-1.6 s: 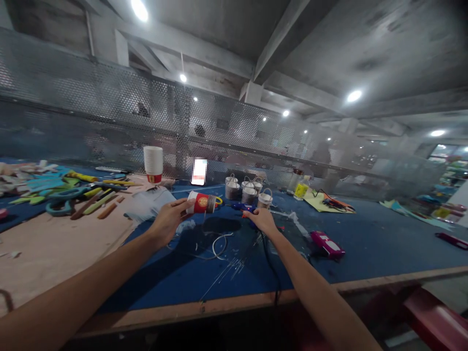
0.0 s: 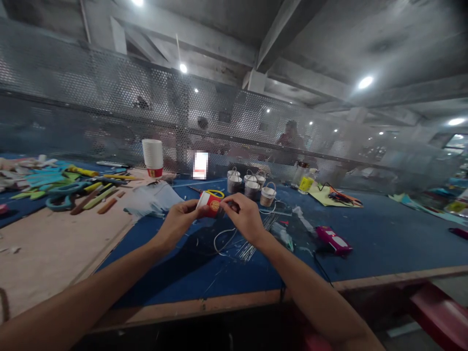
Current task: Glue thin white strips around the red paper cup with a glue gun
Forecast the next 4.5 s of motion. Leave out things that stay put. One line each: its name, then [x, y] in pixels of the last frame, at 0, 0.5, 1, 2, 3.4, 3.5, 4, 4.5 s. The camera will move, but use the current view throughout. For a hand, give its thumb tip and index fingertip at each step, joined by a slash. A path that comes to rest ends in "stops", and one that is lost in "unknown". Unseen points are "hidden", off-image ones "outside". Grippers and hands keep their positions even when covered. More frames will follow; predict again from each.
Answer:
red and white paper cup: [209, 205] [211, 207] [213, 208] [212, 209] [211, 206] [211, 205] [207, 204] [199, 196]
left hand: [213, 206]/[214, 208] [214, 208]/[215, 210] [214, 209]/[215, 210] [212, 210]/[213, 212] [208, 208]/[208, 207] [207, 206]/[207, 205] [204, 201]/[207, 202] [199, 197]/[199, 197]
right hand: [221, 203]/[221, 205] [224, 201]/[224, 204] [225, 200]/[226, 203] [227, 200]/[229, 203] [232, 190]/[226, 201] [228, 194]/[225, 200] [215, 212]/[221, 200] [223, 198]/[221, 198]

